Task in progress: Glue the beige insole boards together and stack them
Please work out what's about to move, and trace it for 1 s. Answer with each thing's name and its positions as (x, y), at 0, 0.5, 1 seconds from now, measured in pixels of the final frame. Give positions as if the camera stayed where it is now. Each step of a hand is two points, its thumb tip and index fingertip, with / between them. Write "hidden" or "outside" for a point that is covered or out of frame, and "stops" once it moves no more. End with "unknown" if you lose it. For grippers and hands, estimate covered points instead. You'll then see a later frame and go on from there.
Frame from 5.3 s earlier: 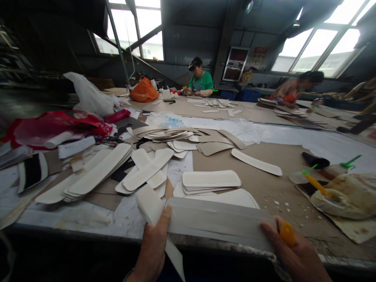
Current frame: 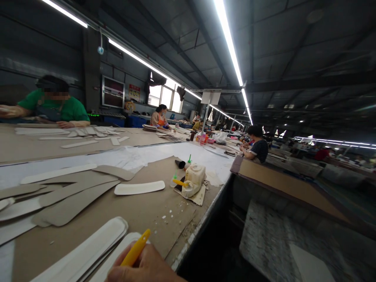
yellow-handled glue brush: (130, 257) (110, 279) outside

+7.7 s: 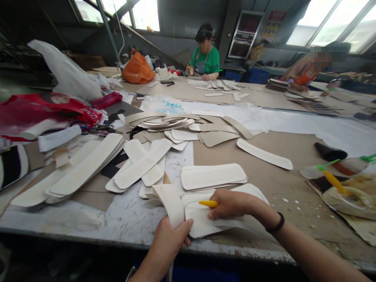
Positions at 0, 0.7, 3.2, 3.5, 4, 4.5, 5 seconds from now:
yellow-handled glue brush: (211, 204) (209, 206) (278, 197) (283, 208) (313, 241) (317, 258) (305, 267)
bunch of beige fabric strips: (174, 211) (174, 211) hidden hidden (165, 212) (158, 222) (160, 216)
beige insole board: (223, 214) (223, 214) (220, 216) (221, 215) (234, 224) (232, 235) (221, 232)
beige fabric strip: (234, 221) (226, 221) (221, 213) (222, 213) (234, 222) (233, 231) (221, 230)
right hand: (213, 218)/(218, 218) (211, 221)/(214, 217) (273, 202)/(274, 202) (274, 203)/(273, 210) (279, 218)/(288, 235) (285, 229)/(289, 244) (285, 223)/(281, 237)

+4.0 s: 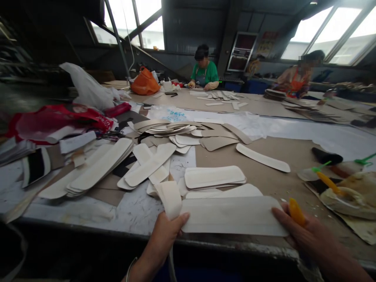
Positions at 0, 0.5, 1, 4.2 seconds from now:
yellow-handled glue brush: (301, 227) (303, 239) (295, 250) outside
bunch of beige fabric strips: (171, 205) (166, 211) (166, 208) (181, 196)
beige insole board: (233, 215) (231, 223) (219, 222) (211, 177)
beige insole board: (235, 192) (235, 192) (235, 192) (229, 211)
beige fabric strip: (233, 213) (230, 219) (221, 220) hidden
left hand: (190, 213)/(186, 219) (185, 217)/(182, 223) (185, 214)/(176, 228) (197, 206)/(192, 213)
right hand: (272, 209)/(281, 225) (275, 216)/(281, 232) (276, 212)/(275, 227) outside

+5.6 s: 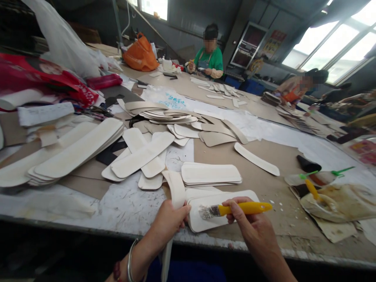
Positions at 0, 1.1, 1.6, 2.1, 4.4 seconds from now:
yellow-handled glue brush: (234, 209) (252, 249) (291, 218) (273, 219) (231, 209)
bunch of beige fabric strips: (176, 196) (177, 193) (172, 202) (176, 203) hidden
left hand: (190, 207)/(189, 214) (194, 204)/(188, 208) (192, 210)/(185, 214) (193, 215)/(187, 219) unknown
right hand: (231, 203)/(226, 205) (242, 247)/(238, 240) (290, 215)/(280, 210) (274, 212)/(258, 210) (224, 225)/(235, 229)

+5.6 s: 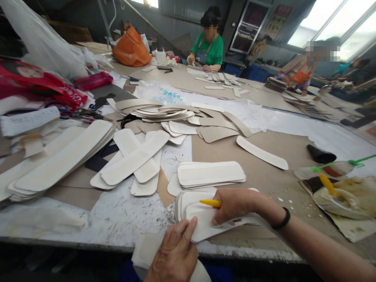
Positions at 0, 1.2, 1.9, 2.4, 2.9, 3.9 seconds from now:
yellow-handled glue brush: (214, 204) (264, 199) (285, 200) (300, 214) (325, 241) (317, 268)
bunch of beige fabric strips: (152, 255) hidden hidden (191, 264) (155, 244) (150, 216)
beige insole board: (220, 216) (220, 216) (229, 217) (235, 217) (240, 211) (221, 230)
beige fabric strip: (226, 219) (222, 217) (229, 217) (235, 217) (240, 210) (221, 228)
right hand: (218, 224)/(227, 222) (263, 211)/(263, 210) (280, 207)/(277, 207) (275, 207)/(284, 216) (298, 211)/(297, 218) (285, 236)/(289, 247)

